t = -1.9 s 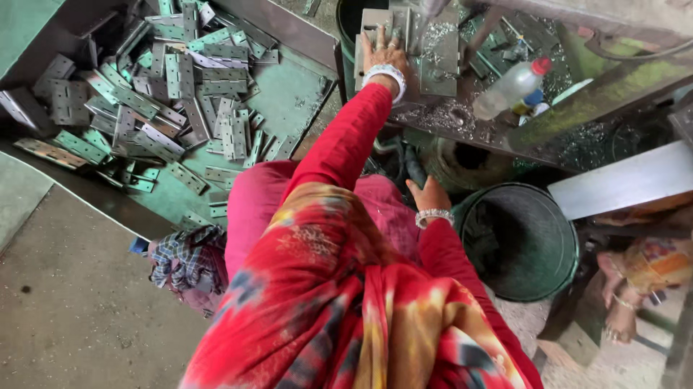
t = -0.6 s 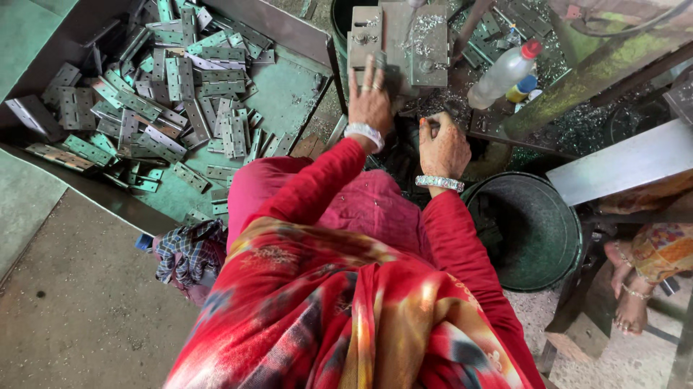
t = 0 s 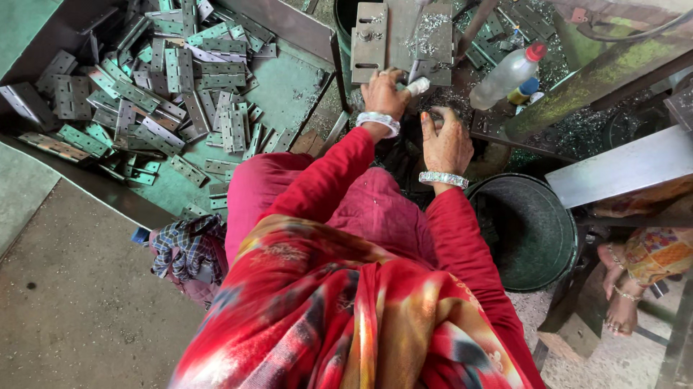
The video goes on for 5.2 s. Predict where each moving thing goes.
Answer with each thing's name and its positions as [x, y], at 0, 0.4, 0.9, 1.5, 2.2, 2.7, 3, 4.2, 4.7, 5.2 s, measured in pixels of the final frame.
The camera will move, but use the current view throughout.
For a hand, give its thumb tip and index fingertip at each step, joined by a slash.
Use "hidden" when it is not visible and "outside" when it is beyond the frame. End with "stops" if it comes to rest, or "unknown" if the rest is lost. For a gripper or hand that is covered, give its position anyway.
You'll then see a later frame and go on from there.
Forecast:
cloth-wrapped machine lever: [434, 121] [432, 122] [441, 121] [431, 130] [419, 146] [417, 149] [417, 151] [411, 158] [409, 158] [411, 147]
steel hinge: [403, 89] [412, 88] [425, 101] [398, 71] [395, 46] [400, 48] [400, 44] [400, 37] [399, 23] hidden
left hand: [419, 87]/[409, 76] [425, 90]/[426, 84] [414, 97]/[412, 92] [400, 89]/[394, 80] [399, 78]/[397, 71] [403, 82]/[392, 73] [398, 83]/[394, 67] [400, 66]/[393, 55] [400, 56]/[399, 42] [310, 102]/[297, 89]
right hand: [424, 113]/[435, 113] [419, 126]/[430, 113] [429, 114]/[431, 105] [419, 126]/[432, 120] [408, 160]/[430, 157] [409, 159]/[427, 160] [410, 161]/[429, 160] [404, 165]/[425, 163] [400, 167]/[421, 168] [393, 178]/[411, 157]

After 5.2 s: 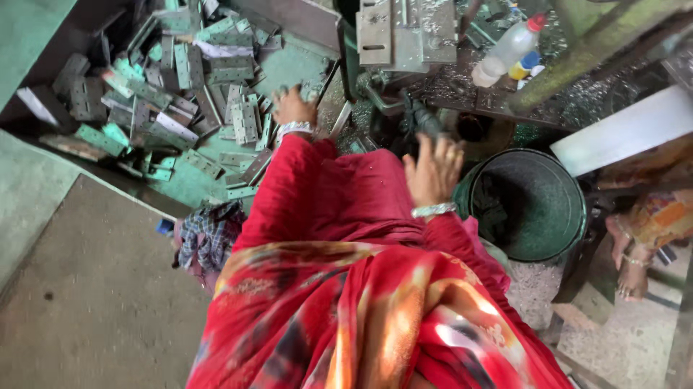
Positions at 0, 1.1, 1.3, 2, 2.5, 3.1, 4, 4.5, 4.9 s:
cloth-wrapped machine lever: [427, 122] [427, 122] [427, 122] [427, 122] [427, 122] [427, 122] [427, 122] [427, 122] [411, 128]
left hand: [316, 93]/[302, 82] [282, 73]/[268, 72] [284, 76]/[271, 69] [291, 74]/[276, 70] unknown
right hand: [404, 159]/[421, 137] [431, 200]/[430, 187] [458, 156]/[458, 149] [522, 131]/[526, 121] [526, 208]/[509, 198] [532, 210]/[530, 202] [520, 200]/[524, 203] [511, 178]/[517, 170] [418, 149]/[429, 118]

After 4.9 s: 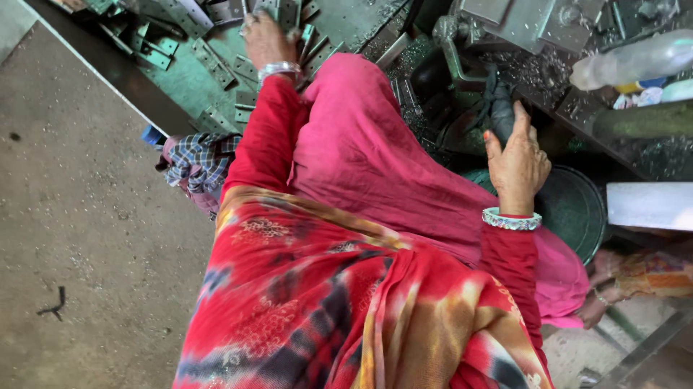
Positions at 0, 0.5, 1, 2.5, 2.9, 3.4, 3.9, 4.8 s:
cloth-wrapped machine lever: [501, 116] [490, 131] [486, 133] [480, 126] [492, 112] [477, 128] [477, 128] [506, 106]
steel hinge: hidden [275, 5] outside outside outside outside outside [500, 10]
left hand: [297, 30]/[257, 10] [292, 29]/[251, 14] outside [498, 12]/outside [508, 5]/outside [509, 9]/outside outside [468, 35]/[490, 2]
right hand: [486, 134]/[519, 101] [466, 152]/[500, 119] [461, 151]/[489, 124] [466, 134]/[490, 116] [478, 130]/[501, 112] [466, 139]/[491, 126] [462, 139]/[490, 122] [480, 114]/[502, 108]

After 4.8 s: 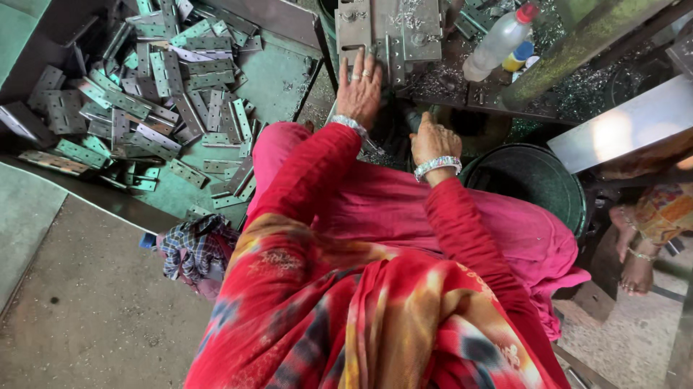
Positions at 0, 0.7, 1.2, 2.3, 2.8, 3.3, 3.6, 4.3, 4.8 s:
cloth-wrapped machine lever: [415, 120] [417, 124] [413, 148] [416, 138] [423, 141] [433, 109] [433, 109] [425, 116] [419, 129]
steel hinge: [389, 61] [394, 41] [391, 39] [388, 25] [309, 64] [232, 102] hidden hidden hidden
steel hinge: hidden hidden hidden hidden hidden hidden [237, 111] [396, 54] [395, 40]
left hand: [376, 85]/[379, 59] [397, 66]/[394, 58] [390, 57]/[386, 42] [392, 47]/[386, 38] [398, 40]/[388, 20] [260, 113]/[228, 103] [272, 115]/[247, 102] [383, 41]/[380, 19] [403, 67]/[388, 51]
right hand: [412, 135]/[426, 125] [423, 136]/[429, 125] [412, 160]/[426, 141] [415, 155]/[434, 143] [420, 149]/[435, 139] [437, 110]/[453, 101] [435, 111]/[451, 102] [418, 118]/[437, 115] [415, 147]/[434, 133]

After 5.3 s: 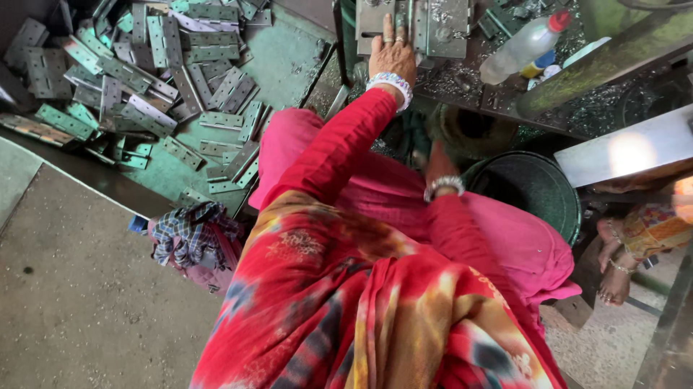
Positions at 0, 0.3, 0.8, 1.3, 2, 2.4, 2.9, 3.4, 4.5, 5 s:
cloth-wrapped machine lever: [421, 143] [430, 125] [428, 127] [420, 144] [422, 116] [425, 116] [424, 117] [422, 119] [418, 142] [420, 138]
steel hinge: [410, 26] [409, 16] [412, 21] [413, 33] [415, 50] [427, 27] [412, 40] [409, 28] [406, 23] [409, 13]
left hand: [414, 56]/[406, 32] [409, 54]/[405, 38] [413, 35]/[405, 28] [413, 22]/[410, 7] [396, 41]/[402, 22] [428, 44]/[424, 33] [413, 60]/[405, 44] [415, 49]/[401, 40] [410, 52]/[398, 41] [405, 37]/[401, 27]
right hand: [418, 149]/[437, 140] [423, 144]/[443, 138] [421, 147]/[441, 139] [419, 150]/[438, 146] [415, 125]/[436, 117] [418, 128]/[439, 119] [417, 129]/[439, 118] [416, 133]/[439, 120] [411, 147]/[434, 138] [415, 152]/[435, 148]

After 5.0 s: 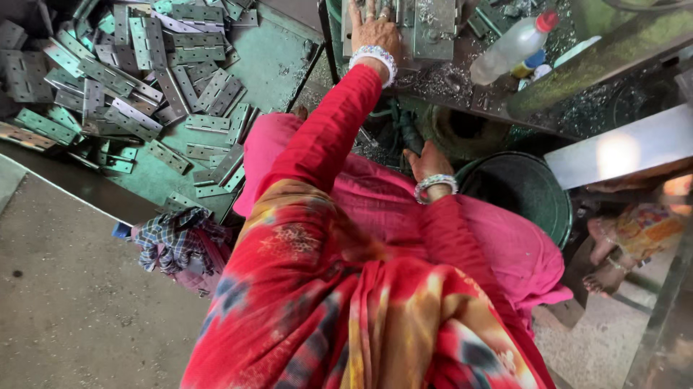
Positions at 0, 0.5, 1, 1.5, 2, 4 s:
cloth-wrapped machine lever: [412, 137] [420, 138] [432, 111] [424, 111] [419, 109] [414, 134]
steel hinge: hidden hidden [190, 91] [268, 56] [395, 43] [398, 6]
left hand: [394, 35]/[390, 26] [383, 19]/[380, 6] [219, 92]/[207, 76] [269, 56]/[251, 46] [406, 68]/[398, 52] [396, 24]/[393, 7]
right hand: [406, 152]/[426, 147] [417, 146]/[435, 142] [432, 113]/[449, 102] [426, 114]/[443, 106] [411, 116]/[432, 111] [410, 145]/[430, 139]

